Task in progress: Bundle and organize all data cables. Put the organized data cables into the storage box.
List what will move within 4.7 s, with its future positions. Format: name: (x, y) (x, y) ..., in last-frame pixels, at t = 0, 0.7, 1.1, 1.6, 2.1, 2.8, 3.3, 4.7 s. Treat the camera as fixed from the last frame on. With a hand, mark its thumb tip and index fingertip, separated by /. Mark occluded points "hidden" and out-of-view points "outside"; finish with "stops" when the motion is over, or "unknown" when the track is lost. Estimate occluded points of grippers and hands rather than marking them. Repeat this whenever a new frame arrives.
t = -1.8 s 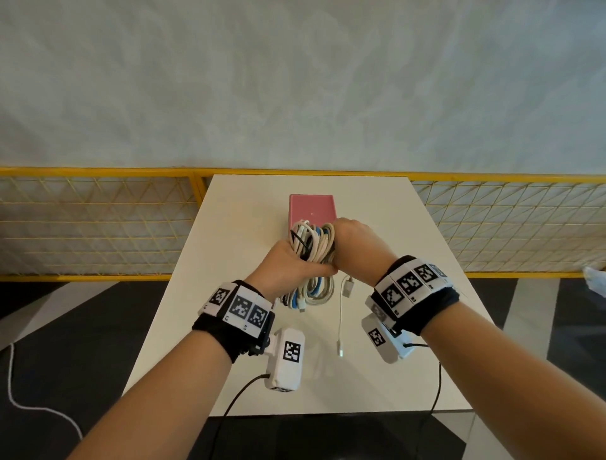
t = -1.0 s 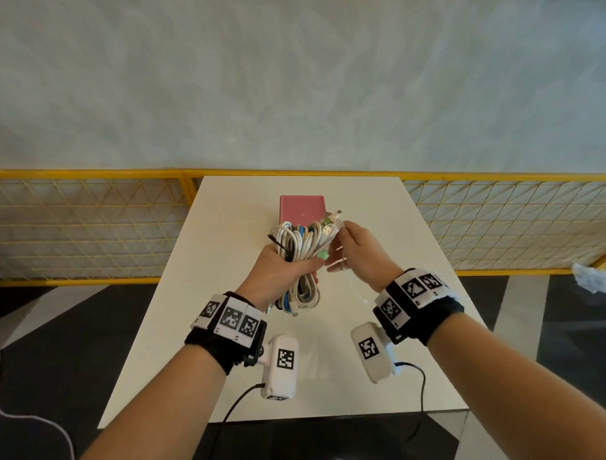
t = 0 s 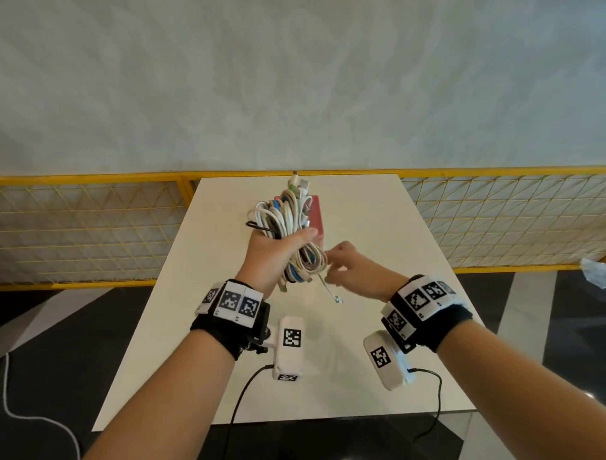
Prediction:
bundle of coiled data cables: (288, 232) (296, 257) (289, 255) (268, 238) (302, 232) (301, 232) (296, 235) (304, 260)
green plastic drawer with yellow handle: hidden hidden hidden (294, 252) (310, 254) (299, 260) (298, 268) (306, 249)
left hand: (312, 229)/(305, 217) (315, 253)/(310, 241) (311, 254)/(306, 245) (277, 249)/(266, 240) (300, 244)/(294, 233) (297, 246)/(291, 237) (298, 245)/(296, 231) (302, 261)/(297, 268)
right hand: (325, 272)/(306, 264) (321, 252)/(310, 242) (314, 264)/(294, 261) (333, 265)/(331, 251) (307, 261)/(321, 257) (309, 262)/(326, 257) (319, 280)/(322, 251) (314, 282)/(311, 254)

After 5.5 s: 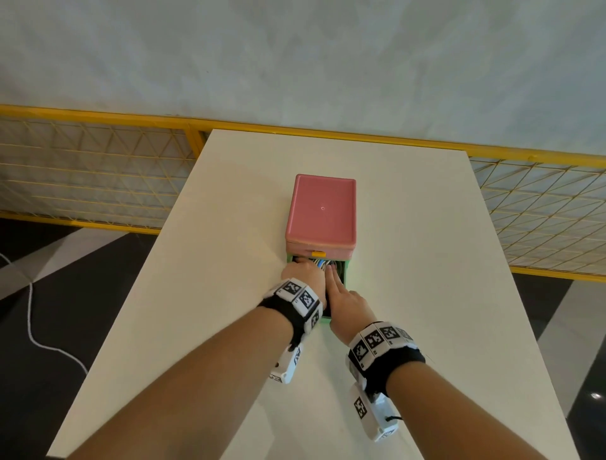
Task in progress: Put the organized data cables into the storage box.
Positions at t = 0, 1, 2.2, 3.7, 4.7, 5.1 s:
bundle of coiled data cables: (323, 267) (321, 268) (320, 272) (319, 279) (318, 271) (311, 272)
green plastic drawer with yellow handle: (329, 289) (329, 289) (329, 289) (329, 289) (313, 283) (312, 281)
left hand: (314, 284)/(304, 272) (326, 294)/(303, 257) (330, 308)/(329, 297) (301, 304)/(316, 287) (290, 252)/(316, 220) (289, 254)/(316, 222)
right hand: (340, 307)/(330, 264) (342, 309)/(330, 266) (340, 313)/(336, 304) (323, 318)/(322, 302) (348, 316)/(333, 295) (324, 302)/(322, 276)

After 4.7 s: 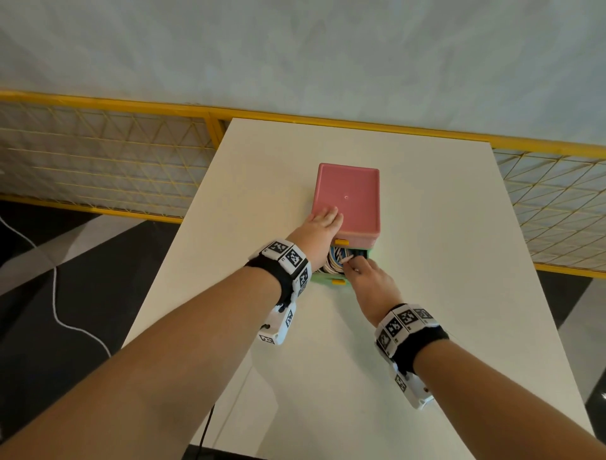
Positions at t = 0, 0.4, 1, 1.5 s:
green plastic drawer with yellow handle: (338, 269) (337, 268) (342, 261) (346, 259)
right hand: (369, 304)/(355, 283) (345, 290)/(344, 265) (346, 287)/(343, 250) (330, 266)/(371, 238)

